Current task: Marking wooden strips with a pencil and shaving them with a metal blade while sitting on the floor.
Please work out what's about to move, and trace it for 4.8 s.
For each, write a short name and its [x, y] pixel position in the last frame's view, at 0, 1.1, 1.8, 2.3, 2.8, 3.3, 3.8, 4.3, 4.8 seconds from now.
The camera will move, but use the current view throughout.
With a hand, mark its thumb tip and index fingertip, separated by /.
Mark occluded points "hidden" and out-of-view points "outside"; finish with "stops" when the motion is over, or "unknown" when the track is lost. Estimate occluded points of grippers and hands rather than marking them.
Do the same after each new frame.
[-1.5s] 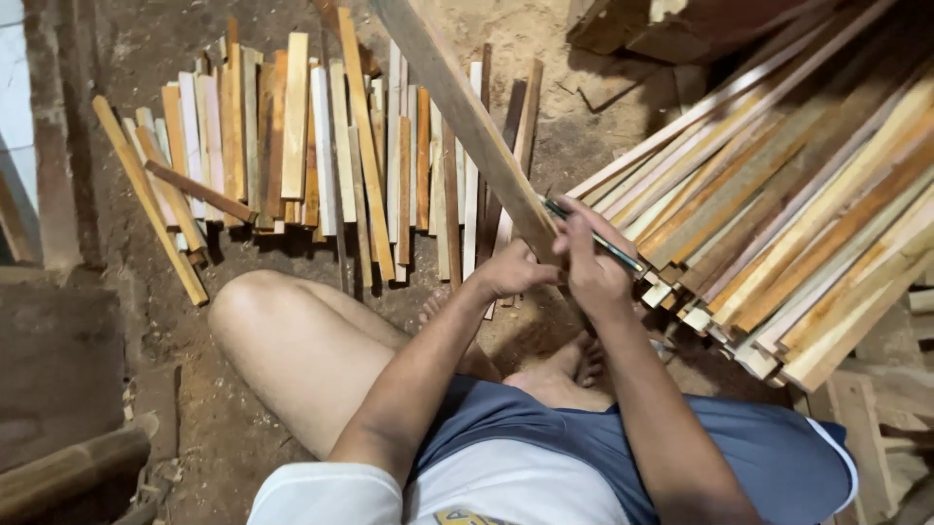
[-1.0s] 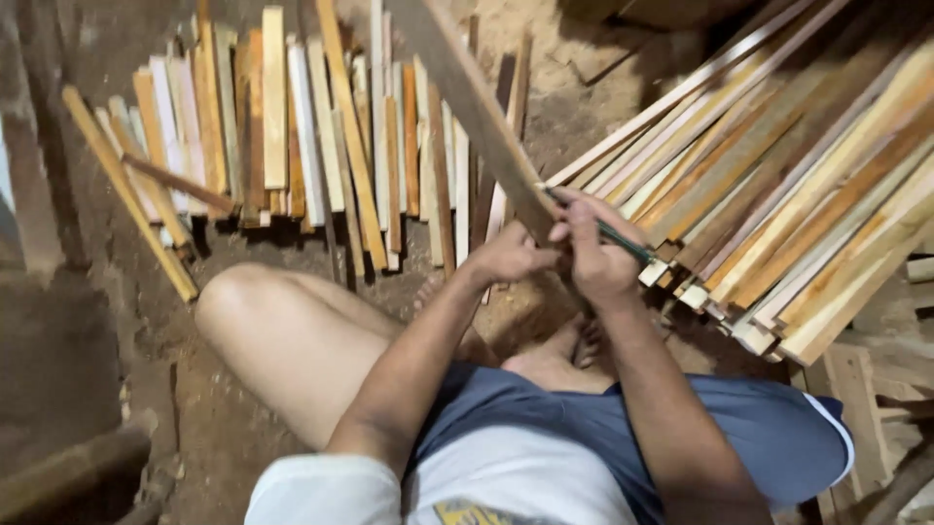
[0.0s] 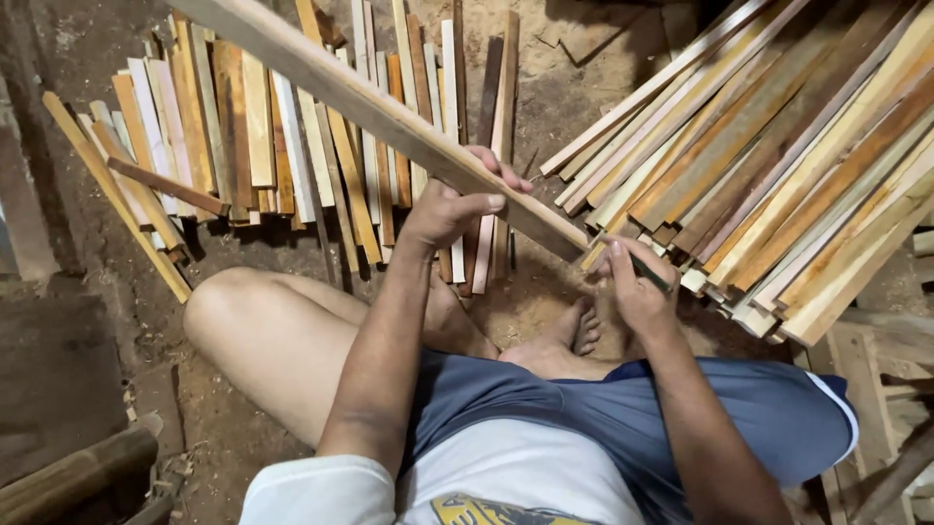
flat gray-brown wooden template strip: [387, 122] [540, 192] [549, 197] [488, 150] [423, 125] [501, 130] [671, 215] [629, 176] [557, 157]
green pencil: [642, 267] [573, 106] [610, 131] [596, 232] [607, 246] [594, 288] [789, 258] [817, 215] [630, 256]
tan wooden strip: [404, 112] [548, 159] [569, 182] [500, 141] [435, 114] [517, 112] [872, 155] [909, 146] hidden
left hand: [508, 205]/[496, 165] [571, 282]/[585, 252] [586, 288]/[602, 257] [555, 246]/[560, 201] [520, 208]/[513, 167] [544, 213]/[555, 165] [634, 333]/[660, 302] [616, 293]/[630, 256] [581, 245]/[582, 207]
right hand: [612, 242]/[600, 235] [557, 66]/[530, 45] [594, 89]/[571, 74] [567, 205]/[551, 206] [583, 227]/[567, 229] [570, 267]/[571, 253] [781, 239]/[832, 224] [775, 221]/[846, 193] [619, 237]/[641, 219]

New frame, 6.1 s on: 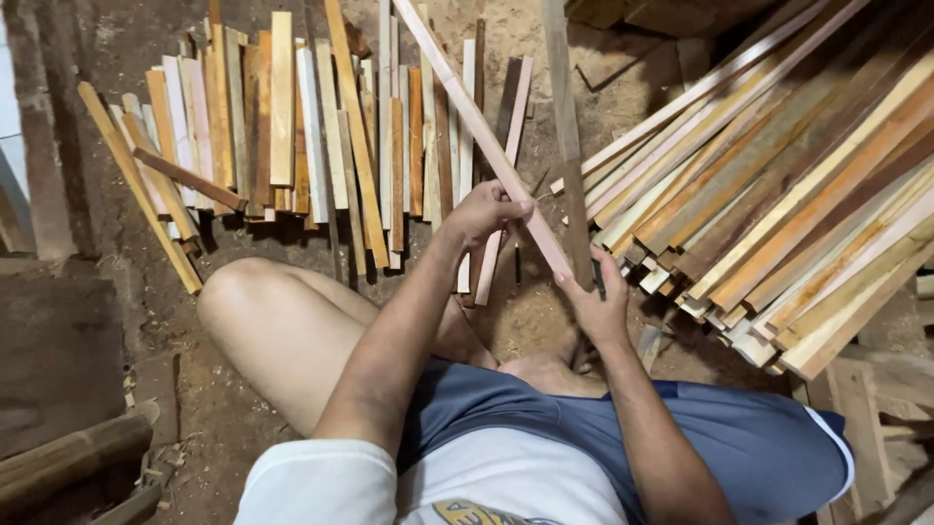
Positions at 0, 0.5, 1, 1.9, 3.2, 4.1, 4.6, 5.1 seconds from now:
flat gray-brown wooden template strip: [566, 139] [446, 134] [448, 146] [450, 137] [418, 129] [482, 171] [549, 216] [542, 209]
green pencil: [598, 277] [564, 278] [562, 287] [562, 291] [603, 257] [617, 276] [596, 138] [619, 186]
orange-brown wooden strip with a pale face: [482, 139] [450, 131] [452, 137] [456, 132] [434, 119] [494, 160] [564, 194] [561, 202]
left hand: [530, 208]/[529, 192] [559, 264]/[556, 227] [553, 264]/[552, 228] [550, 261]/[553, 229] [544, 246]/[545, 210] [544, 241]/[545, 199] [571, 296]/[588, 269] [576, 290]/[591, 265]
right hand: [554, 278]/[584, 246] [542, 273]/[556, 244] [544, 283]/[556, 255] [543, 283]/[557, 255] [573, 236]/[558, 235] [597, 255]/[599, 240] [586, 96]/[558, 84] [599, 143]/[576, 136]

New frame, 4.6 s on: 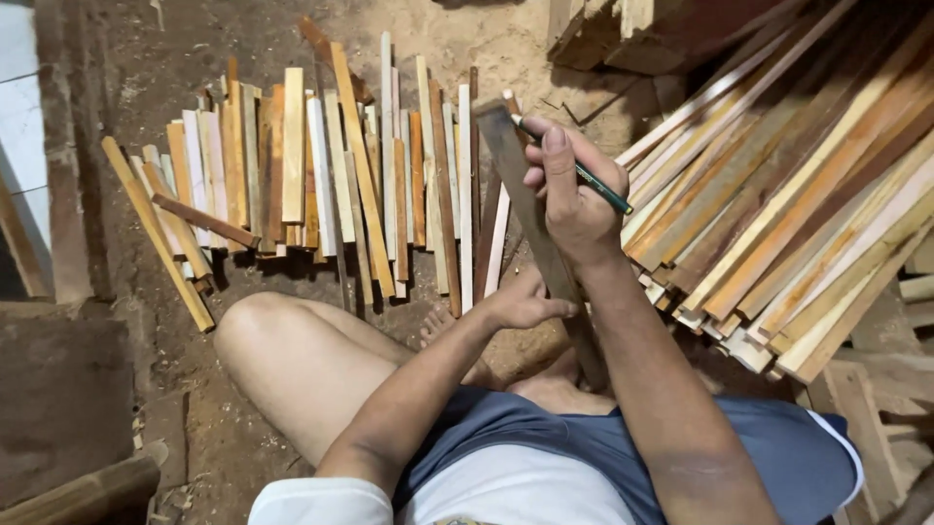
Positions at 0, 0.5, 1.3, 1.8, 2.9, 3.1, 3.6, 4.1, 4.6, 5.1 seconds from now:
flat gray-brown wooden template strip: [540, 241] [532, 234] [443, 176] [511, 204] [579, 212] [524, 178] [534, 191] [544, 182] [549, 176] [479, 173]
green pencil: [575, 166] [600, 209] [639, 292] [614, 339] [663, 291] [574, 318] [570, 318] [571, 316] [596, 312] [580, 314]
orange-brown wooden strip with a pale face: [552, 219] [548, 227] [453, 162] [590, 194] [793, 213] hidden hidden hidden hidden hidden
pink wooden strip with an orange edge: [501, 219] [501, 219] [501, 219] [501, 219] [501, 219] [501, 219] [502, 200] [518, 209] [463, 189] [434, 182]
left hand: [566, 317]/[580, 290] [569, 310]/[582, 286] [509, 230]/[504, 191] [530, 236]/[541, 191] [580, 286]/[584, 254] [536, 231]/[547, 235] [496, 287]/[487, 284] [518, 299]/[514, 289] [520, 254]/[519, 237] [531, 277]/[530, 245]
right hand: [562, 130]/[537, 120] [578, 171]/[558, 166] [615, 269]/[598, 268] [591, 319]/[595, 305] [648, 275]/[669, 257] [533, 314]/[556, 296] [543, 316]/[562, 295] [549, 309]/[569, 288] [567, 305]/[580, 281] [560, 309]/[573, 280]

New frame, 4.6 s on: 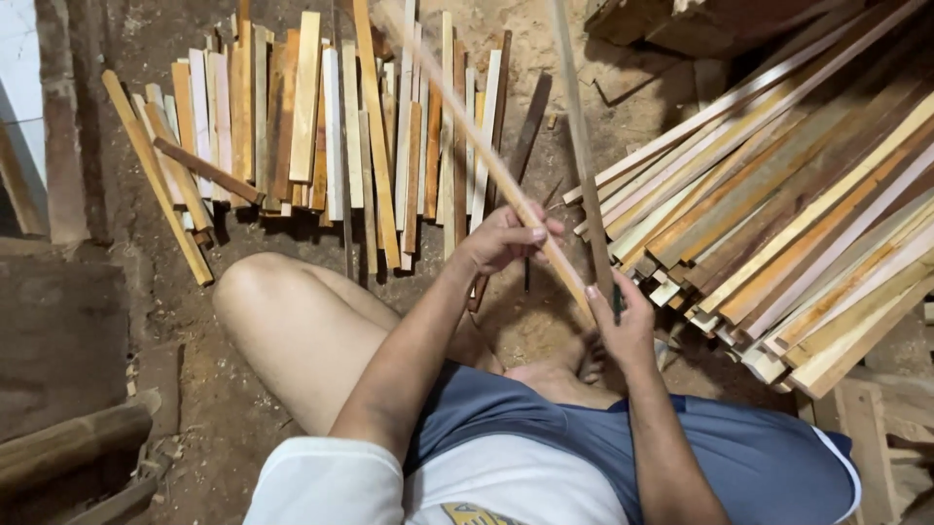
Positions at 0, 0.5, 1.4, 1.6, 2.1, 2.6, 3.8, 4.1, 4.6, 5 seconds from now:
flat gray-brown wooden template strip: [581, 153] [508, 144] [582, 141] [571, 140] [546, 152] [529, 143] [590, 143] [596, 144] [475, 149] [469, 160]
green pencil: [616, 299] [599, 299] [615, 292] [610, 289] [611, 279] [605, 276] [624, 282] [625, 278] [603, 286] [601, 298]
pink wooden strip with an orange edge: [489, 160] [459, 150] [500, 150] [498, 147] [543, 177] [526, 164] [471, 145] [471, 145] [485, 145] [476, 149]
left hand: [543, 233]/[543, 215] [553, 257]/[554, 224] [550, 209]/[552, 186] [556, 213]/[544, 190] [572, 233]/[566, 221] [556, 211]/[549, 200] [560, 218]/[544, 206] [557, 213]/[551, 208] [582, 255]/[577, 221] [573, 254]/[566, 222]
right hand: [587, 289]/[602, 266] [579, 293]/[595, 264] [591, 282]/[615, 252] [586, 281]/[611, 249] [586, 269]/[591, 241] [580, 271]/[577, 243] [601, 272]/[627, 237] [600, 268]/[627, 237] [584, 279]/[597, 255] [584, 291]/[593, 269]

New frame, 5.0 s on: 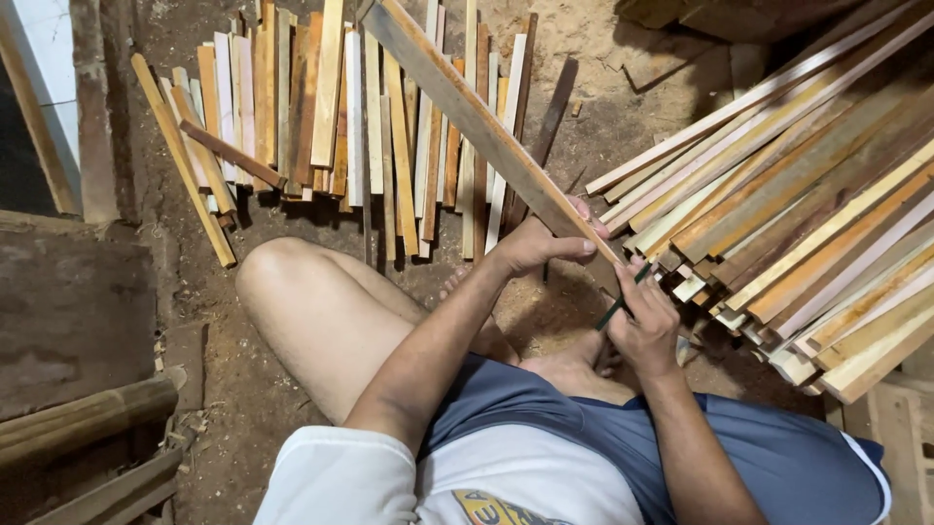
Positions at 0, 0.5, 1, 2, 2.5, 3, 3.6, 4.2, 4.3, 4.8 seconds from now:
flat gray-brown wooden template strip: [492, 150] [589, 140] [623, 146] [494, 143] [502, 148] [491, 134] [492, 135] [518, 144] [549, 150] [609, 207]
green pencil: [623, 296] [637, 291] [657, 282] [631, 291] [658, 280] [661, 282] [692, 284] [679, 291] [687, 271] [702, 121]
pink wooden strip with an orange edge: [501, 139] [505, 131] [512, 138] [510, 129] [520, 134] [513, 124] [515, 127] [539, 135] [570, 144] [638, 203]
left hand: [596, 250]/[590, 216] [596, 237]/[589, 223] [583, 227]/[584, 182] [588, 229]/[588, 190] [581, 228]/[583, 188] [567, 214]/[568, 175] [562, 205]/[561, 165] [585, 233]/[591, 178] [606, 258]/[614, 211] [624, 315]/[642, 288]
right hand: [605, 288]/[616, 266] [607, 282]/[634, 254] [630, 271]/[660, 246] [607, 280]/[623, 258] [642, 254]/[642, 223] [636, 257]/[622, 256] [671, 256]/[655, 254] [656, 259]/[638, 265] [681, 235]/[663, 223] [701, 71]/[668, 54]

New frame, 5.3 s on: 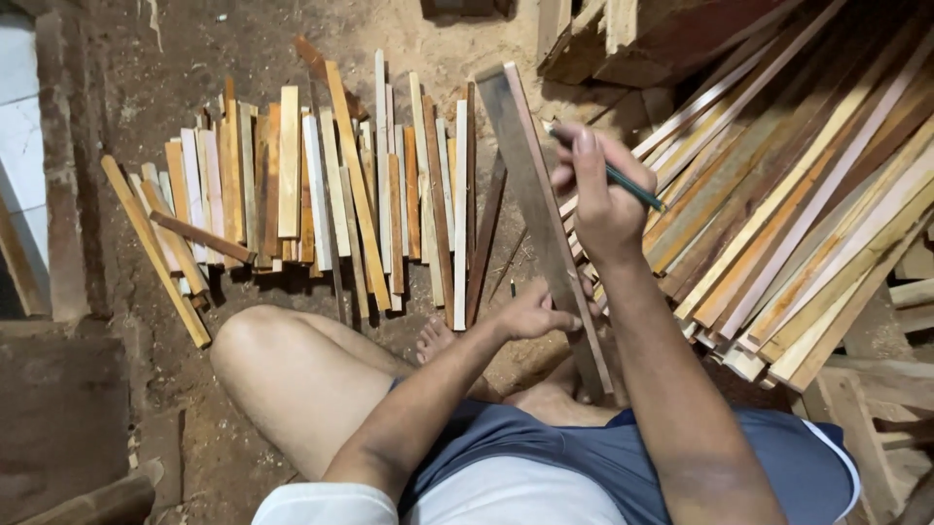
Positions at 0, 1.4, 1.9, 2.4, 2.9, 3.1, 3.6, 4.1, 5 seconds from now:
flat gray-brown wooden template strip: [540, 233] [489, 175] [585, 214] [611, 219] [529, 189] [517, 189] [520, 185] [519, 178] [432, 197]
green pencil: [606, 168] [610, 297] [783, 314] [803, 288] [581, 329] [567, 310] [562, 308] [593, 310] [570, 326]
pink wooden strip with an orange edge: [559, 226] [505, 163] [858, 211] [775, 256] stops
cream wooden strip: [460, 214] [460, 214] [460, 214] [460, 214] [460, 214] [460, 203] [479, 203] [449, 197] [436, 191]
left hand: [583, 331]/[595, 299] [541, 251]/[545, 192] [604, 269]/[612, 225] [634, 273]/[633, 230] [547, 211]/[542, 178] [486, 210]/[477, 220] [499, 273]/[498, 262] [494, 240]/[493, 220] [519, 274]/[510, 242]
right hand: [586, 130]/[562, 125] [582, 280]/[578, 272] [746, 282]/[785, 274] [777, 274]/[839, 260] [534, 330]/[561, 302] [529, 302]/[546, 282] [534, 301]/[546, 283] [546, 307]/[559, 285] [549, 326]/[558, 298]

